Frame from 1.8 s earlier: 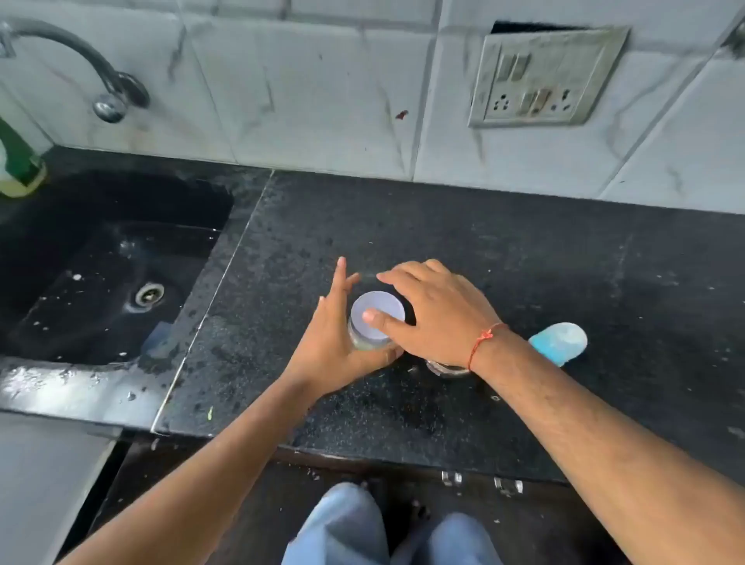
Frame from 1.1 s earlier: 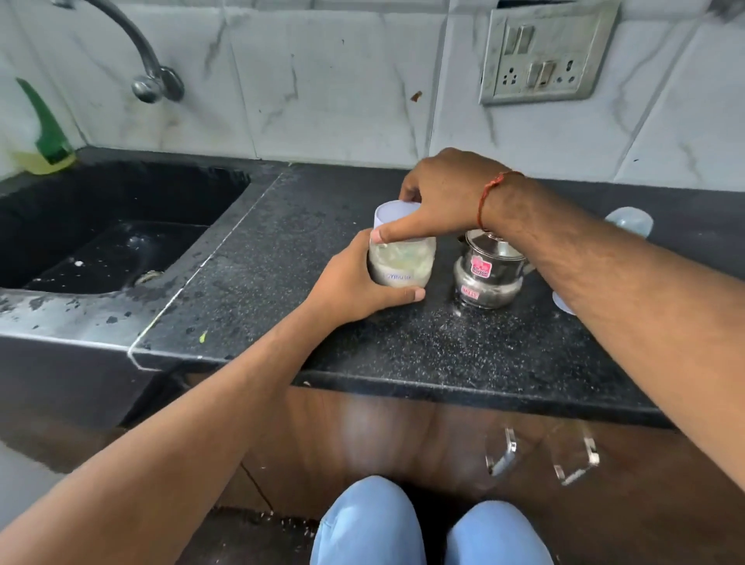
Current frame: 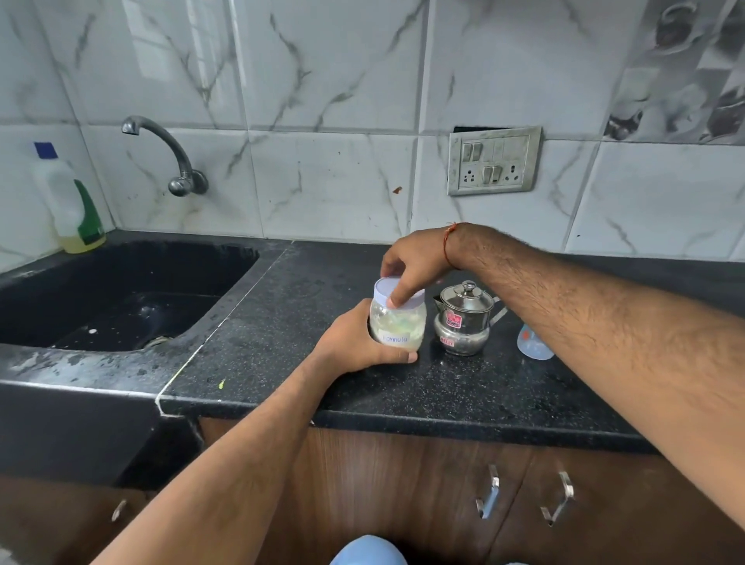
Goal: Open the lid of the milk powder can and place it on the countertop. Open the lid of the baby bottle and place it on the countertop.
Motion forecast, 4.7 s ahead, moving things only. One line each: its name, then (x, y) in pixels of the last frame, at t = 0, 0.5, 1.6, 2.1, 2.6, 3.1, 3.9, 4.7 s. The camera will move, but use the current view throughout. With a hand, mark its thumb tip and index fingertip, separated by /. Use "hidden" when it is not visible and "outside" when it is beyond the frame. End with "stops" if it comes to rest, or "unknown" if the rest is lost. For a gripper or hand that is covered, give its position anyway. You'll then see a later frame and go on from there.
lavender jar lid: (396, 291) (399, 288) (397, 287) (404, 278) (575, 260) (645, 363) (623, 368) (623, 368)
clear baby bottle: (533, 343) (533, 343) (533, 343) (533, 343) (533, 343) (533, 343) (542, 333) (461, 364)
blue and clear bottle cap: (557, 291) (557, 291) (557, 291) (557, 291) (557, 291) (557, 291) (555, 292) (475, 313)
left hand: (415, 357)/(392, 312) (415, 357)/(392, 312) (415, 358)/(390, 312) (416, 358)/(391, 311) (418, 362)/(394, 312) (410, 355)/(401, 313) (397, 314)/(372, 266) (489, 345)/(472, 331)
right hand: (390, 309)/(389, 286) (385, 311)/(375, 271) (394, 316)/(382, 280) (402, 300)/(376, 268) (526, 281)/(512, 225) (607, 369)/(635, 353) (532, 304)/(546, 278) (452, 328)/(470, 307)

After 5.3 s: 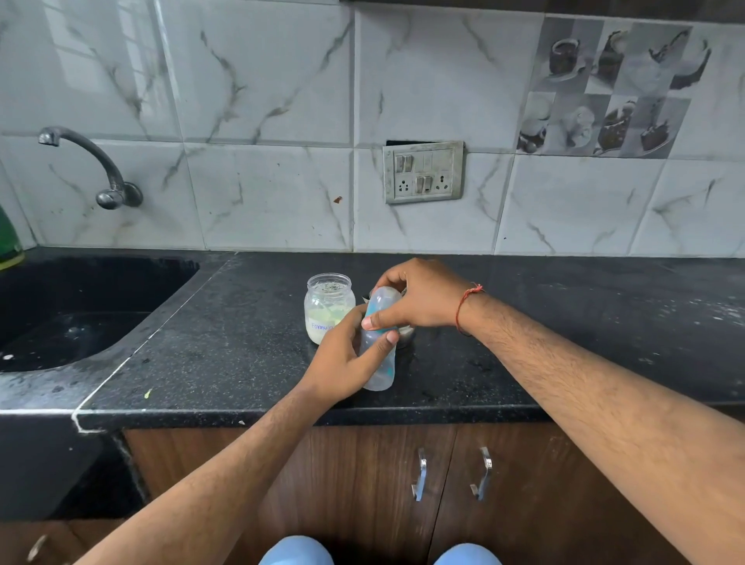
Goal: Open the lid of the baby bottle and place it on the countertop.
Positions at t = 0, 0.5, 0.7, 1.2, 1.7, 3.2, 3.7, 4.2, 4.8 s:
clear baby bottle: (378, 360) (380, 361) (380, 359) (379, 359) (380, 359) (380, 348) stops
blue and clear bottle cap: (382, 308) (379, 311) (379, 307) (379, 311) (378, 310) (429, 331) (459, 315) (461, 321) (456, 322)
left hand: (393, 332)/(385, 321) (388, 328)/(389, 311) (389, 324)/(387, 310) (392, 332)/(387, 315) (393, 332)/(388, 319) (397, 336)/(385, 319) (399, 342)/(386, 320) (402, 347)/(384, 319) (407, 360)/(379, 312)
right hand: (361, 324)/(375, 302) (372, 331)/(366, 303) (359, 324)/(368, 293) (362, 319)/(378, 295) (374, 326)/(363, 297) (428, 348)/(408, 306) (450, 328)/(456, 293) (450, 333)/(461, 307) (444, 337)/(465, 296)

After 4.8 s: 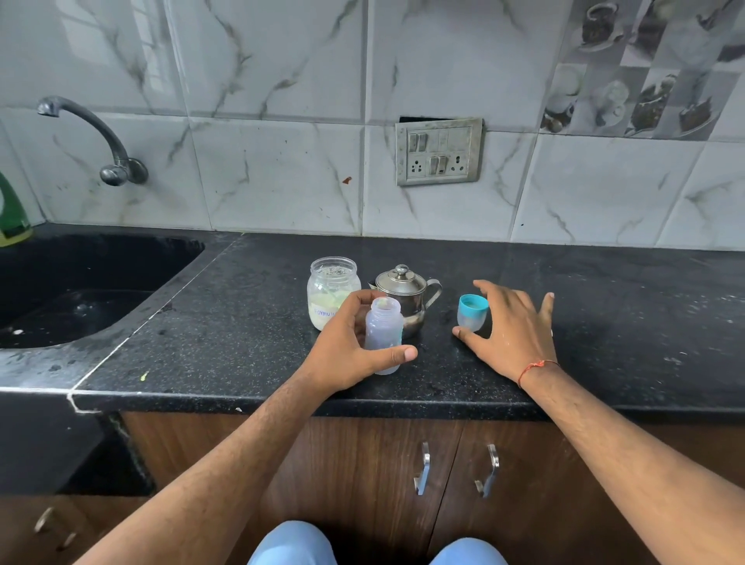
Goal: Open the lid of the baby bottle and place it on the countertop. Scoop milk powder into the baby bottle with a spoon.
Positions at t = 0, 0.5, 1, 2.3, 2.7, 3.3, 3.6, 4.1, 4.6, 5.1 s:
small green measuring spoon: hidden hidden hidden (338, 273) (331, 276) (333, 274) (338, 256) (348, 251) (396, 246) (428, 270)
left hand: (414, 353)/(385, 301) (331, 291)/(292, 260) (352, 314)/(312, 276) (345, 318)/(317, 266) (345, 317)/(318, 264) (346, 316)/(318, 261) (346, 311)/(319, 263) (346, 318)/(316, 273) (342, 316)/(309, 267) (391, 345)/(380, 314)
right hand: (454, 329)/(479, 287) (451, 286)/(449, 277) (339, 261)/(334, 262) (344, 261)/(337, 258) (337, 270)/(333, 270) (340, 268)/(337, 263) (367, 252)/(364, 247) (373, 251)/(374, 249) (424, 247)/(423, 245) (459, 270)/(456, 265)

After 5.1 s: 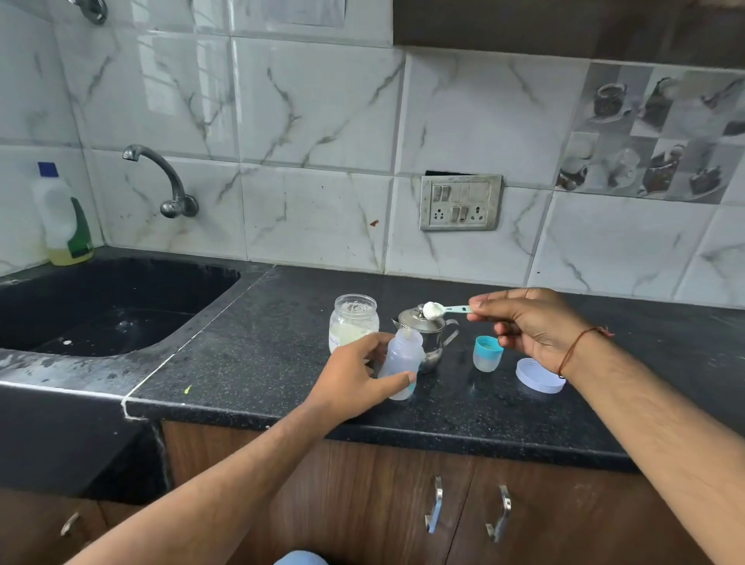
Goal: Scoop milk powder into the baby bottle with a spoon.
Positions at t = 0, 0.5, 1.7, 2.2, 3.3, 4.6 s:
clear milk powder jar: (354, 323) (354, 323) (354, 323) (354, 323) (354, 323) (340, 317)
clear baby bottle: (402, 363) (387, 361) (385, 358) (385, 360) (394, 361) (394, 361)
small green measuring spoon: (446, 310) (425, 326) (401, 330) (406, 332) (426, 317) (346, 308)
left hand: (409, 377)/(400, 347) (399, 376)/(389, 340) (399, 376)/(381, 346) (399, 376)/(384, 342) (402, 383)/(390, 345) (356, 345)/(325, 301)
right hand: (475, 311)/(471, 307) (451, 326)/(450, 322) (410, 323)/(400, 317) (420, 322)/(414, 316) (453, 312)/(452, 308) (357, 310)/(350, 304)

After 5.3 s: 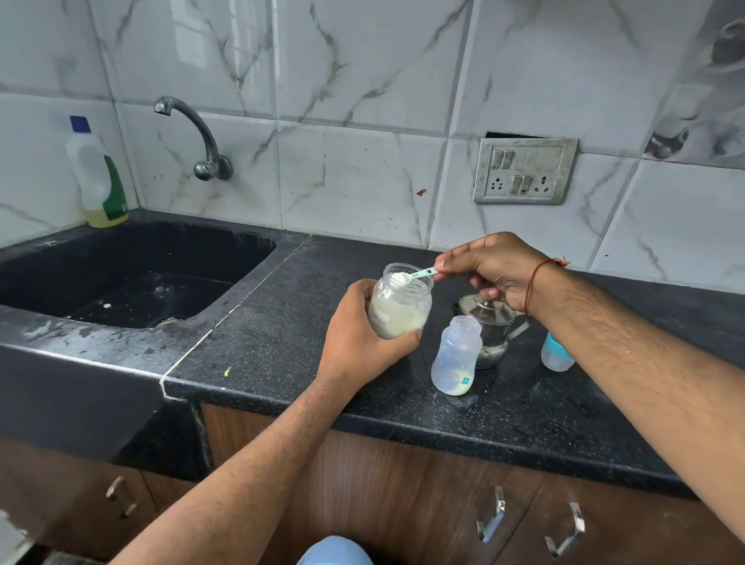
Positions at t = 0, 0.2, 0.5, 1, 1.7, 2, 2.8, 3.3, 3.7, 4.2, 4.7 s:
clear baby bottle: (456, 355) (456, 355) (456, 355) (456, 353) (445, 347) (448, 349) (448, 348) (448, 351) (450, 354) (461, 358) (476, 360)
small green measuring spoon: (414, 276) (426, 271) (451, 262) (497, 298) (492, 312) (489, 319) (477, 326) (479, 324) (482, 321) (488, 321) (503, 296)
left hand: (420, 332)/(382, 286) (420, 335)/(381, 287) (419, 342)/(376, 288) (472, 373)/(444, 319) (471, 362)/(452, 318) (471, 366)/(453, 320) (473, 363)/(449, 316) (475, 363)/(450, 317) (475, 365)/(447, 317) (477, 374)/(457, 326) (472, 357)/(449, 325)
right hand: (442, 272)/(441, 268) (454, 272)/(454, 269) (483, 265)/(481, 261) (533, 301)/(531, 292) (529, 314)/(527, 306) (525, 314)/(523, 305) (488, 311)/(476, 299) (496, 312)/(488, 293) (502, 311)/(504, 294) (520, 316)/(523, 304) (538, 297)/(545, 287)

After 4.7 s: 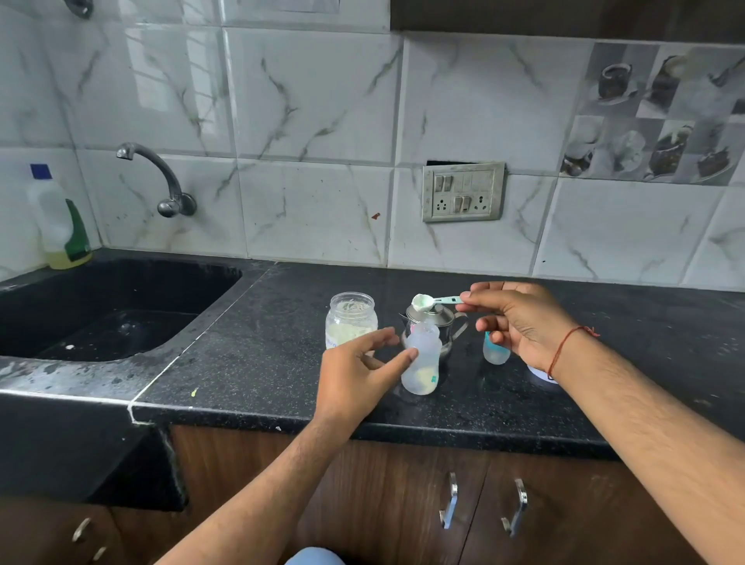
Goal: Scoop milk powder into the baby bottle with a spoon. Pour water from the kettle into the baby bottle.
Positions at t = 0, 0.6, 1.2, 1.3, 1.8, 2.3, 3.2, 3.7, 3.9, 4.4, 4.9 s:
small green measuring spoon: (435, 301) (375, 290) (358, 308) (357, 316) hidden hidden hidden hidden hidden hidden hidden
small steel kettle: (433, 327) (433, 327) (433, 327) (433, 327) (433, 327) (433, 327) (444, 331) (494, 318) (500, 328) (489, 327) (488, 327)
left hand: (413, 355)/(394, 330) (369, 351)/(341, 309) (369, 352)/(344, 306) (368, 351)/(341, 304) (358, 335)/(343, 302) (432, 377)/(415, 338) (432, 380)/(419, 354) (437, 394)/(426, 364) (440, 399)/(426, 372) stops
right hand: (461, 299)/(469, 290) (395, 283)/(402, 280) (360, 297)/(358, 293) (367, 290)/(365, 284) (473, 291)/(467, 289) (459, 311)/(456, 320) (473, 303)/(465, 324) (523, 266)/(534, 296) (517, 268)/(529, 304) (497, 268)/(514, 304) (489, 268)/(513, 299)

